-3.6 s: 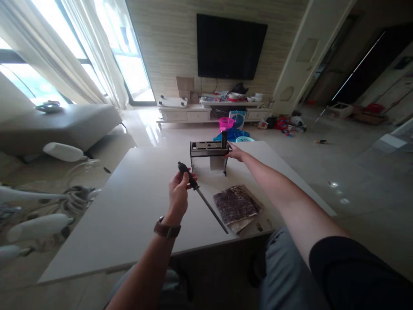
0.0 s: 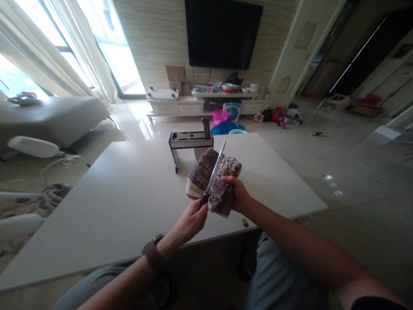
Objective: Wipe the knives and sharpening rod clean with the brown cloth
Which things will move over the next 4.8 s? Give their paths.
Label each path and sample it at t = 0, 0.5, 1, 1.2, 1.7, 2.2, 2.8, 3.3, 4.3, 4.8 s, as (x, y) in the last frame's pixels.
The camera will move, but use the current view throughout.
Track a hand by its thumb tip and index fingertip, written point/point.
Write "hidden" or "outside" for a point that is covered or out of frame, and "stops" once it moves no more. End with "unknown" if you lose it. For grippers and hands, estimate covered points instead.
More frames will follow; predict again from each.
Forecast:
black-handled sharpening rod: (211, 179) (214, 185) (218, 190) (218, 190) (211, 186) stops
brown cloth: hidden (214, 181) (228, 170) (233, 166) (214, 179) (225, 166) (215, 179) (224, 168) (217, 176) (221, 171)

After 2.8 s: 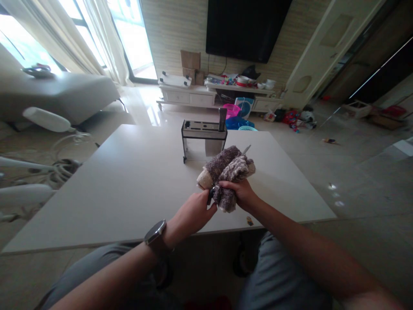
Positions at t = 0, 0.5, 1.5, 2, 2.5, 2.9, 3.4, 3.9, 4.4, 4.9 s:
black-handled sharpening rod: (222, 180) (225, 179) (223, 179) (223, 180) (229, 183) (218, 178) (221, 182) (225, 181) (229, 186) (226, 178)
brown cloth: (226, 174) (238, 163) (230, 171) (234, 166) (262, 154) (251, 159) (224, 175) (234, 167) (256, 156) (244, 161)
left hand: (216, 203)/(216, 204) (218, 202)/(213, 204) (223, 203)/(211, 209) (222, 205)/(213, 208) (224, 207)/(213, 210) (221, 201)/(209, 205) (222, 204)/(214, 206) (223, 207)/(214, 208) (222, 202)/(217, 215) (220, 192)/(217, 203)
right hand: (220, 182)/(223, 171) (230, 170)/(235, 161) (226, 178)/(227, 171) (228, 172)/(231, 165) (255, 153)/(257, 151) (248, 156)/(248, 153) (219, 183)/(222, 175) (229, 172)/(232, 165) (252, 156)/(254, 153) (244, 163)/(244, 159)

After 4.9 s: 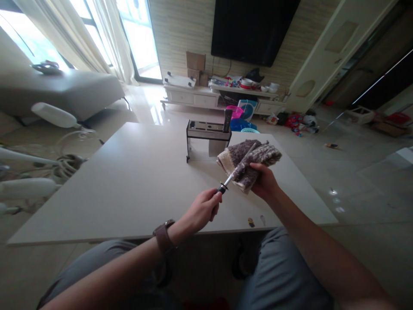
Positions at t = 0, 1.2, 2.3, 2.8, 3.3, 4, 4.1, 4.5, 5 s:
brown cloth: (248, 162) hidden (245, 163) (241, 166) (236, 170) (230, 174) (230, 174) (245, 163) (266, 157)
left hand: (224, 192)/(221, 203) (227, 196)/(223, 208) (225, 193)/(222, 206) (221, 194)/(221, 209) (220, 194)/(216, 201) (221, 195)/(220, 202) (222, 196)/(220, 202) (223, 200)/(216, 205) (226, 202)/(218, 209)

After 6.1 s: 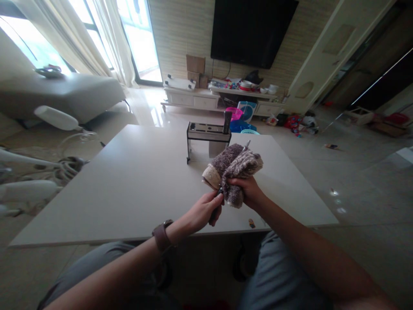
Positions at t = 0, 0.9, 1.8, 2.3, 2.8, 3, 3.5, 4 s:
black-handled sharpening rod: (228, 181) (234, 188) (229, 183) (231, 184) (231, 185) stops
brown cloth: (233, 171) (265, 155) (237, 171) (259, 158) (259, 161) (241, 171) (240, 170) hidden
left hand: (226, 193)/(222, 206) (230, 200)/(223, 212) (226, 201)/(225, 198) (225, 196)/(220, 203) (225, 199)/(219, 204) (223, 197)/(219, 202) (223, 196)/(218, 203) (220, 194)/(217, 208)
right hand: (227, 181)/(230, 171) (258, 159)/(259, 155) (230, 179)/(233, 170) (250, 164)/(254, 159) (251, 163)/(252, 160) (236, 175)/(238, 169) (233, 175)/(238, 168) unknown

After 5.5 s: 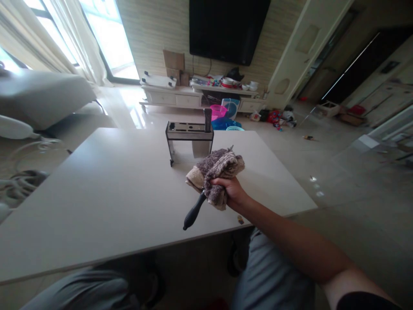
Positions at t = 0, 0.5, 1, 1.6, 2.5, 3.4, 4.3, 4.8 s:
brown cloth: (216, 174) (216, 174) (218, 172) (214, 173) (234, 158) (214, 174) stops
right hand: (211, 182)/(214, 175) (211, 182)/(213, 175) (214, 179)/(216, 171) (209, 180)/(211, 172) (227, 163)/(231, 157) (207, 181)/(210, 174) stops

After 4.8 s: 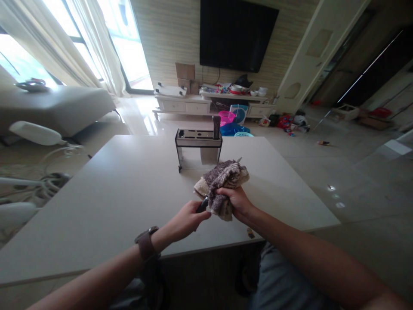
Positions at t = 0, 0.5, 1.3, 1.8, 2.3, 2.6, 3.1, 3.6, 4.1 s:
brown cloth: (221, 183) (221, 184) (253, 161) (219, 183) (243, 163) (249, 163) (220, 180) (244, 161) (251, 161)
left hand: (211, 214)/(209, 218) (211, 214)/(209, 217) (211, 211)/(205, 217) (212, 211)/(207, 218) (213, 212)/(205, 217) (205, 202)/(199, 219) (209, 201)/(206, 212) (209, 200)/(206, 210) (205, 201)/(203, 214)
right hand: (216, 191)/(217, 182) (215, 191)/(217, 182) (246, 161)/(248, 159) (213, 190)/(216, 181) (237, 167)/(239, 162) (243, 162)/(245, 159) (213, 189)/(217, 180) (237, 165)/(242, 161) (244, 162)/(247, 159)

